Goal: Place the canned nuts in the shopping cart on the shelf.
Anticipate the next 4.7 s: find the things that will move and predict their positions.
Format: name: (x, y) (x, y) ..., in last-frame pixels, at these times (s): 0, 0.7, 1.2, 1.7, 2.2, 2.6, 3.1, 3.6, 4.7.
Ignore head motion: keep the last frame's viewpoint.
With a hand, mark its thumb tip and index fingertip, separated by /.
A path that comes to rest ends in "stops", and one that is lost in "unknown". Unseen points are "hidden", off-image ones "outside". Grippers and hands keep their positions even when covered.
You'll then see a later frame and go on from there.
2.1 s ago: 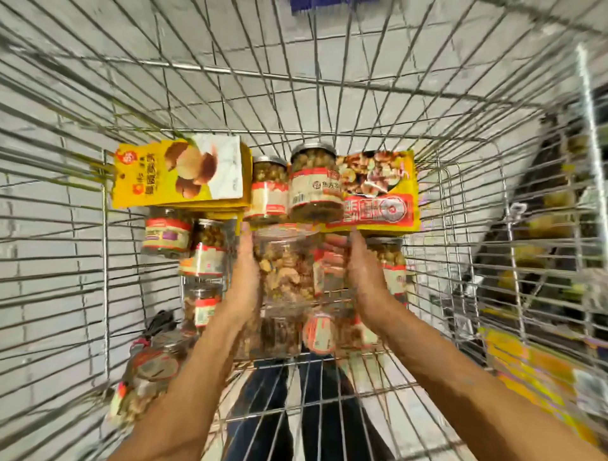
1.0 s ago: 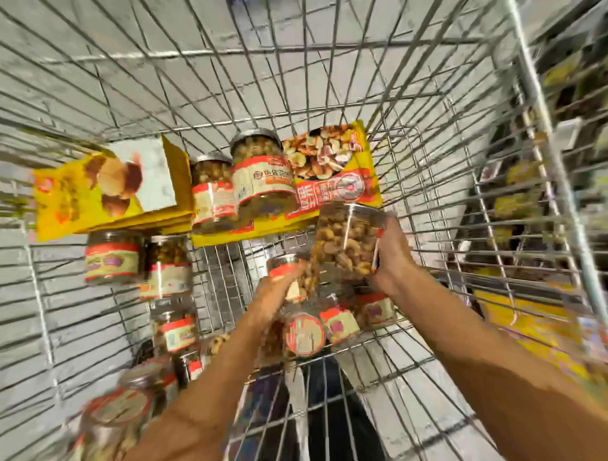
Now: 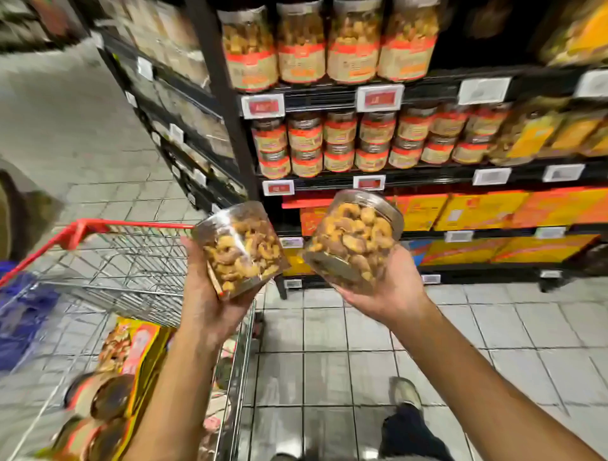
clear cashew jar with red and yellow label: (353, 240) (501, 165) (476, 185) (474, 178) (466, 175) (438, 156) (424, 130) (421, 125) (417, 114)
clear cashew jar with red and yellow label: (240, 249) (429, 168) (413, 153) (411, 152) (405, 146) (431, 130) stops
left hand: (186, 229)/(246, 221) (430, 150)/(420, 153) (432, 150)/(398, 146) (424, 186)/(414, 168) (428, 177)/(419, 161) (447, 145)/(439, 152) (419, 114)/(415, 119) (410, 126)/(403, 126) (380, 206)/(399, 203)
right hand: (369, 226)/(344, 223) (498, 162)/(482, 155) (476, 188)/(471, 184) (476, 176)/(468, 172) (469, 170)/(455, 165) (466, 140)/(429, 148) (462, 129)/(435, 135) (444, 128)/(432, 121) (445, 173)/(425, 184)

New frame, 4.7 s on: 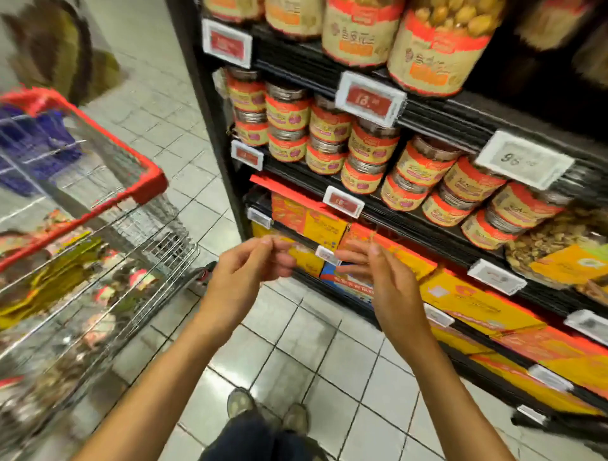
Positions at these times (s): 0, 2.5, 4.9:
clear cashew jar with red and yellow label: hidden outside (294, 198)
clear cashew jar with red and yellow label: hidden outside (188, 148)
left hand: (258, 238)/(284, 249) outside (147, 96)/(215, 125)
right hand: (365, 245)/(336, 244) (36, 264)/(12, 287) (338, 183)/(299, 167)

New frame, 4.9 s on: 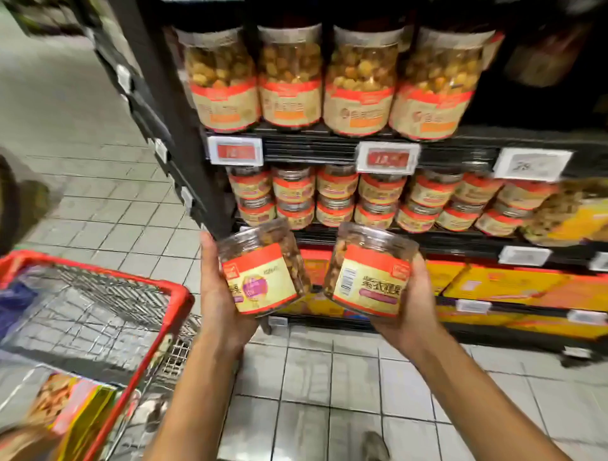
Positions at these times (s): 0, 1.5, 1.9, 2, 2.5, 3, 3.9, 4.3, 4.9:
clear cashew jar with red and yellow label: (371, 271) (533, 286) (534, 289) (535, 282) (537, 256) (512, 236) (503, 197) (498, 199) (492, 195)
clear cashew jar with red and yellow label: (263, 268) (490, 223) (486, 219) (491, 220) (467, 211) (513, 225) stops
left hand: (207, 236)/(259, 231) (492, 217)/(463, 205) (494, 221)/(448, 199) (486, 223)/(448, 205) (460, 258)/(469, 231) (554, 231)/(503, 214) (470, 202)/(469, 184) (483, 210)/(472, 188) (487, 213)/(472, 194)
right hand: (406, 242)/(365, 241) (560, 269)/(527, 263) (557, 271)/(530, 263) (558, 267)/(533, 260) (550, 244)/(551, 247) (560, 215)/(512, 211) (556, 215)/(529, 203) (541, 218)/(515, 198) (523, 210)/(508, 194)

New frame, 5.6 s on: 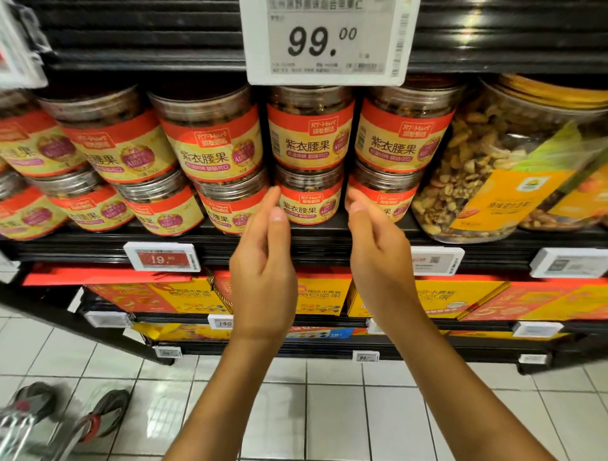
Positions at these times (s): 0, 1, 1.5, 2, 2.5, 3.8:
clear cashew jar with red and yellow label: (311, 128) (318, 136) (288, 153) stops
clear cashew jar with red and yellow label: (309, 195) (315, 210) (286, 206) stops
left hand: (279, 209)/(280, 183) (274, 220)/(285, 195) (188, 265)/(225, 250) unknown
right hand: (351, 204)/(342, 184) (367, 201)/(345, 186) (366, 212)/(336, 214) outside unknown

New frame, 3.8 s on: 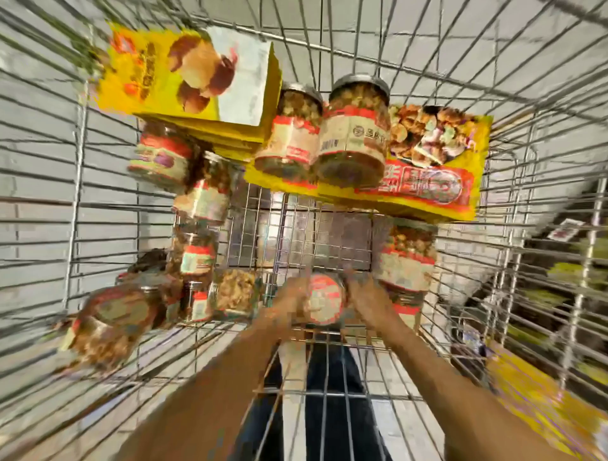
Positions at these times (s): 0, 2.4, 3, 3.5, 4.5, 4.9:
clear cashew jar with red and yellow label: (236, 293) hidden hidden outside outside outside
clear cashew jar with red and yellow label: (324, 298) hidden hidden outside outside outside

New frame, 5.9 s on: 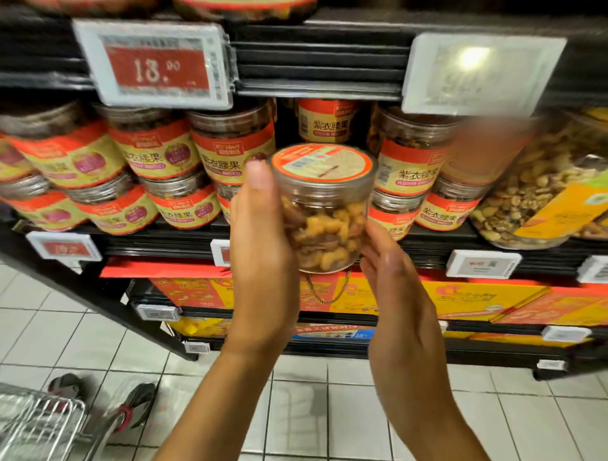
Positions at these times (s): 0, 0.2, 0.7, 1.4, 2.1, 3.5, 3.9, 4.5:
clear cashew jar with red and yellow label: (322, 206) (329, 171) (318, 148) (322, 148) hidden hidden hidden hidden
left hand: (250, 170)/(292, 163) (219, 169)/(276, 147) (251, 166)/(279, 147) (277, 182)/(287, 160) unknown
right hand: (366, 212)/(354, 195) (388, 173)/(343, 153) (373, 182)/(346, 168) (388, 172)/(355, 172) unknown

